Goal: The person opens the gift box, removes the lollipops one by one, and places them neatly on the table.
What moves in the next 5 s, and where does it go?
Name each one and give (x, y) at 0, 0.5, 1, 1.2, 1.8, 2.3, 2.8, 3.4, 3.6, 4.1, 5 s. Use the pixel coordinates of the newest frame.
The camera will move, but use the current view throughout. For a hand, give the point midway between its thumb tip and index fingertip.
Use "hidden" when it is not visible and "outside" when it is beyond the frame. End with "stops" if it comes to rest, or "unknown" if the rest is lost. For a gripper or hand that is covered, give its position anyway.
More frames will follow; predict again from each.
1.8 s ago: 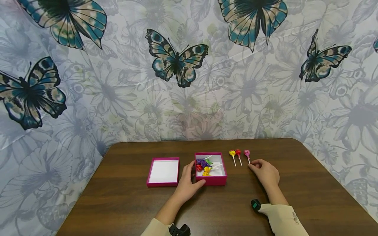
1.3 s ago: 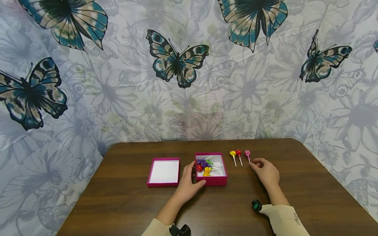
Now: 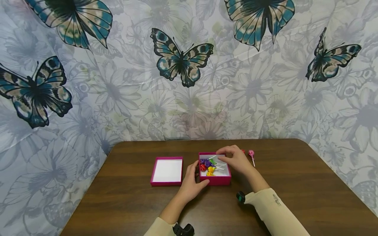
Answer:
purple lollipop: (209, 164) (209, 164) (207, 164) (208, 164) (207, 164) (206, 162) (208, 159) (212, 156) (218, 153) (241, 146) (260, 148)
right hand: (218, 156) (209, 162) (208, 165) (208, 165) (207, 165) (206, 163) (208, 158) (214, 156) (221, 152) (243, 145) (262, 149)

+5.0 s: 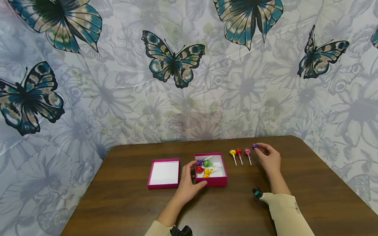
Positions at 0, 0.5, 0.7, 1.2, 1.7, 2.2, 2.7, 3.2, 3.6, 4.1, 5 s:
purple lollipop: (255, 146) (257, 150) (257, 151) (256, 151) (255, 152) (255, 151) (256, 154) stops
right hand: (257, 147) (259, 151) (259, 151) (258, 151) (257, 152) (258, 151) (258, 150) (253, 143) (246, 138) (231, 137) (211, 159)

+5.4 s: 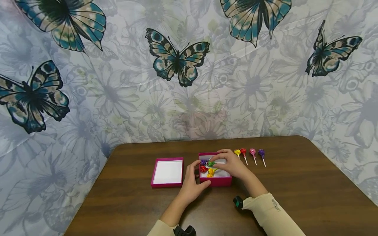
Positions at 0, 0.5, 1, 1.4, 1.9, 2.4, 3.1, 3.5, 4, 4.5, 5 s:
yellow lollipop: (211, 171) (211, 171) (210, 171) (210, 169) (210, 167) (211, 162) (220, 148) (232, 141) (248, 133) (261, 133) (267, 135)
right hand: (213, 165) (211, 169) (211, 172) (210, 171) (209, 168) (211, 162) (219, 147) (232, 140) (249, 133) (262, 132) (268, 135)

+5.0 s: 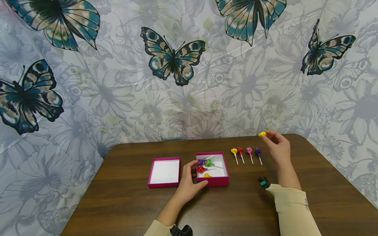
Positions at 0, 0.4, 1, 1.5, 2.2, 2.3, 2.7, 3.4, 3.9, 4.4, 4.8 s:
yellow lollipop: (263, 134) (266, 138) (269, 145) (267, 148) (266, 149) stops
right hand: (264, 134) (267, 138) (271, 146) (269, 148) (268, 150) (268, 150) (268, 150) (267, 149) (268, 148) (269, 144) (269, 140)

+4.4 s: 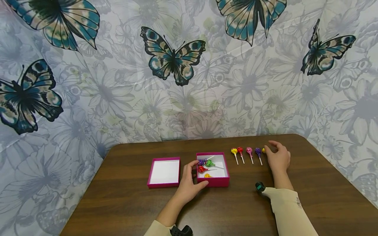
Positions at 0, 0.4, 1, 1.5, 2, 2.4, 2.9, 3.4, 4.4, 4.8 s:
right hand: (270, 144) (269, 140) (262, 135) (253, 133) (234, 140) (222, 150) (213, 162) (207, 171) (208, 177) (207, 176)

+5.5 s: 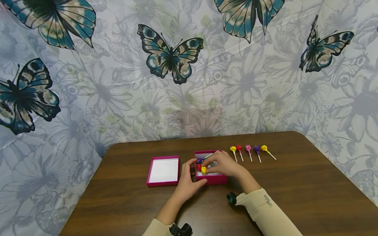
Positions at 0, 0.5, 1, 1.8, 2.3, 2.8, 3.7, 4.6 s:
yellow lollipop: (204, 170) (204, 166) (207, 155) (221, 145) (241, 152) (261, 158) (275, 166) (275, 166)
right hand: (203, 171) (204, 166) (207, 153) (222, 144) (241, 151) (262, 158) (276, 164) (276, 165)

